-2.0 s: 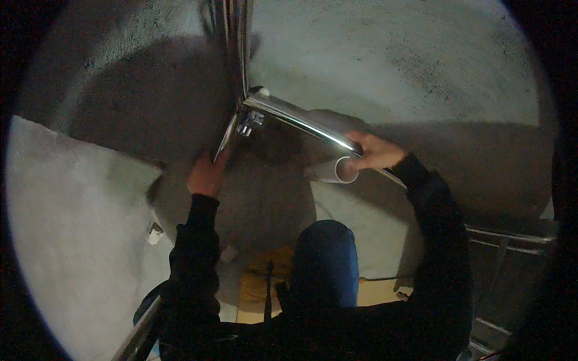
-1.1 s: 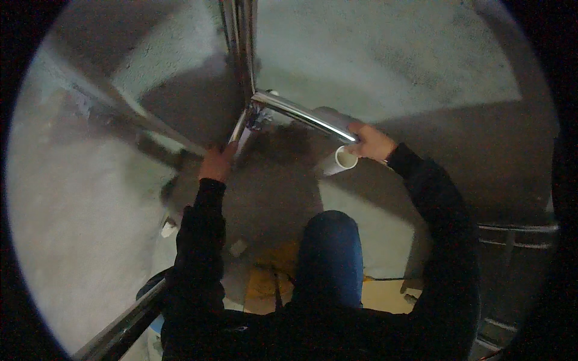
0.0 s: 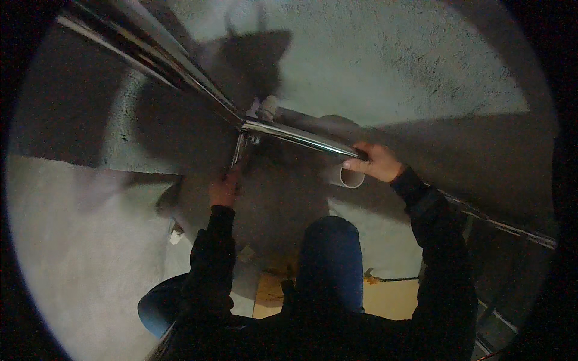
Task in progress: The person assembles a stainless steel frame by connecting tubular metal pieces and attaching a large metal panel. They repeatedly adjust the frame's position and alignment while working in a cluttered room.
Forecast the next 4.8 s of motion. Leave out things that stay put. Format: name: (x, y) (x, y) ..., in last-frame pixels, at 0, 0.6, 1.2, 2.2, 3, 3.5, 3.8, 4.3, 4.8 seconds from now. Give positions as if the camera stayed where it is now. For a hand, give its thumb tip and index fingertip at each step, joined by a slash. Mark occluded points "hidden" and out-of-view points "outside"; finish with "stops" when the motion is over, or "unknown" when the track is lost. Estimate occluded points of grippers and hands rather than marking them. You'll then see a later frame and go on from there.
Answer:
stainless steel counter frame with sink cutout: (303, 137) (309, 136) (300, 132) (306, 139) (304, 133) (296, 136) (292, 135) (299, 144) (310, 147)
left hand: (238, 169)/(236, 174) (241, 164)/(234, 170) (233, 168)/(222, 168) (259, 139)/(249, 126) (251, 145)/(252, 136) (249, 147)/(258, 143) (248, 146)/(253, 141) (264, 149)/(262, 141) (280, 126)/(273, 130)
right hand: (347, 167)/(353, 155) (348, 165)/(352, 155) (343, 168)/(363, 147) (349, 181)/(369, 157) (349, 164)/(365, 155) (335, 158)/(350, 154) (332, 155)/(345, 151) (346, 161)/(353, 168) (343, 158)/(350, 166)

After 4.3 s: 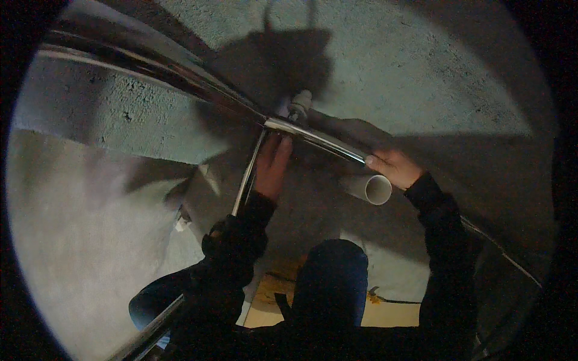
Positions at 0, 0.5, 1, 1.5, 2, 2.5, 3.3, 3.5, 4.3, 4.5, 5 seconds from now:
stainless steel counter frame with sink cutout: (321, 139) (332, 142) (332, 147) (317, 142) (315, 140) (308, 140) (304, 133) (312, 132) (310, 127) (314, 128) (297, 121)
left hand: (284, 141)/(282, 133) (302, 118)/(294, 122) (304, 119)/(299, 118) (268, 135)/(263, 135) (276, 136)/(268, 135) (245, 205)/(238, 204) (247, 210)/(234, 207) (250, 209)/(236, 207) (255, 205)/(245, 201) (257, 201)/(247, 199) (258, 200)/(247, 199)
right hand: (368, 160)/(375, 169) (365, 157)/(371, 166) (363, 161)/(367, 164) (359, 163)/(364, 163) (360, 161)/(367, 165) (358, 163)/(367, 164) (330, 136)/(335, 129) (299, 118)/(296, 116) (298, 119)/(292, 116) (292, 112)/(292, 114) (292, 131)/(289, 111)

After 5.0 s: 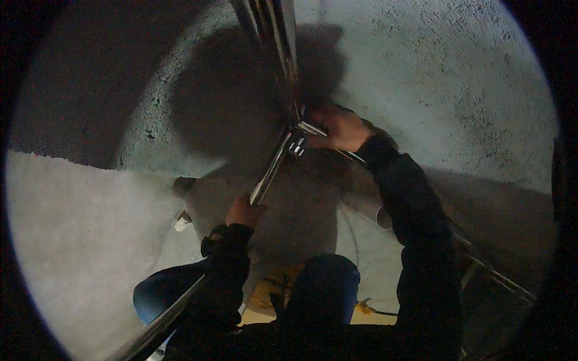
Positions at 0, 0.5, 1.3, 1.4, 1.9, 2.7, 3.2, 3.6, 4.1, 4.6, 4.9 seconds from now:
stainless steel counter frame with sink cutout: (316, 130) (316, 126) (321, 130) (319, 130) (315, 137) (337, 132) (356, 130) (353, 126) (448, 235) (459, 223) (454, 328)
left hand: (264, 208)/(253, 204) (263, 207)/(252, 203) (263, 205)/(250, 200) (263, 203)/(250, 197) (262, 209)/(249, 203) (269, 199)/(253, 193) (269, 198)/(253, 193) (260, 197)/(243, 190) (226, 213)/(217, 206) (229, 201)/(221, 187) (244, 230)/(236, 209)
right hand: (313, 142)/(310, 120) (316, 141)/(315, 121) (316, 146)/(327, 133) (312, 146)/(328, 141) (313, 148)/(328, 134) (346, 150)/(357, 146) (358, 143)/(368, 141) (355, 140)/(366, 136) (312, 197)/(334, 181) (337, 302)/(343, 295) (296, 342)/(302, 339)

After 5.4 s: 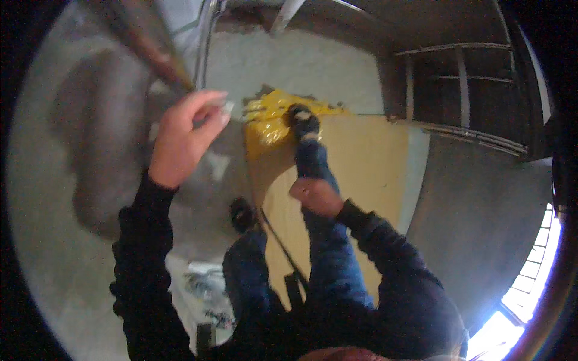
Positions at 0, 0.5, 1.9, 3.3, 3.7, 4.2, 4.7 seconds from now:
stainless steel counter frame with sink cutout: (379, 36) (379, 36) (505, 54) (507, 37) (504, 37) (502, 28) (501, 31)
left hand: (222, 130)/(221, 113) (185, 250)/(186, 199) unknown
right hand: (292, 200)/(296, 195) (327, 243)/(325, 239) unknown

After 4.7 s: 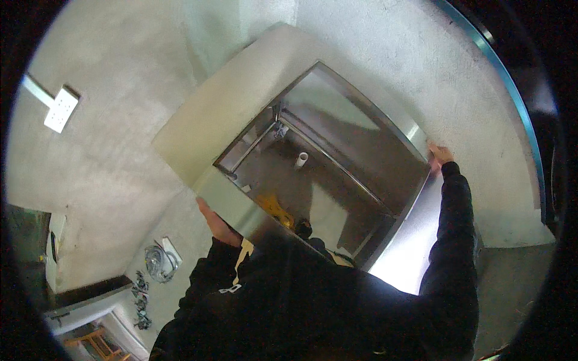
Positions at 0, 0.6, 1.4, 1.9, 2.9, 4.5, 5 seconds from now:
stainless steel counter frame with sink cutout: (370, 199) (369, 200) (372, 196) (375, 185) (373, 187) (383, 216) (376, 195)
left hand: (198, 197)/(218, 181) (202, 207)/(219, 193) (206, 193)/(224, 184) (212, 179)/(233, 169) (208, 185)/(229, 174) (188, 185)/(199, 177) (208, 183)/(227, 174)
right hand: (427, 139)/(431, 148) (434, 142)/(437, 152) (429, 138)/(433, 151) (434, 137)/(437, 152) (434, 140)/(436, 149) (417, 165)/(415, 152) (442, 169)/(443, 172)

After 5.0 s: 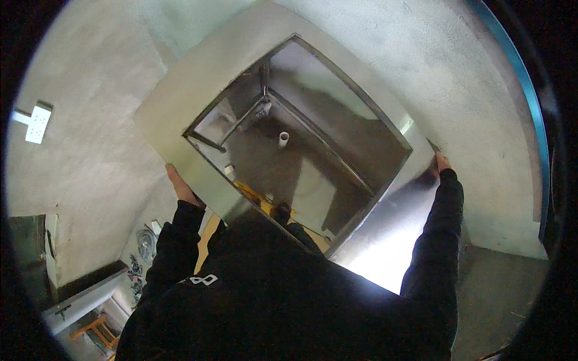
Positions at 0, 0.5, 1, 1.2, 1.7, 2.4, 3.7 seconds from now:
stainless steel counter frame with sink cutout: (352, 176) (349, 175) (340, 175) (349, 169) (350, 171) (362, 173) (369, 154)
left hand: (168, 163)/(188, 152) (171, 170)/(193, 157) (172, 172)/(192, 158) (178, 173)/(199, 161) (177, 180)/(193, 169) (190, 195)/(205, 179) (197, 181)/(215, 165)
right hand: (433, 152)/(434, 156) (439, 148)/(439, 155) (434, 154)/(436, 152) (440, 149)/(442, 146) (435, 136)/(437, 133) (436, 134)/(439, 134) (433, 124)/(433, 122)

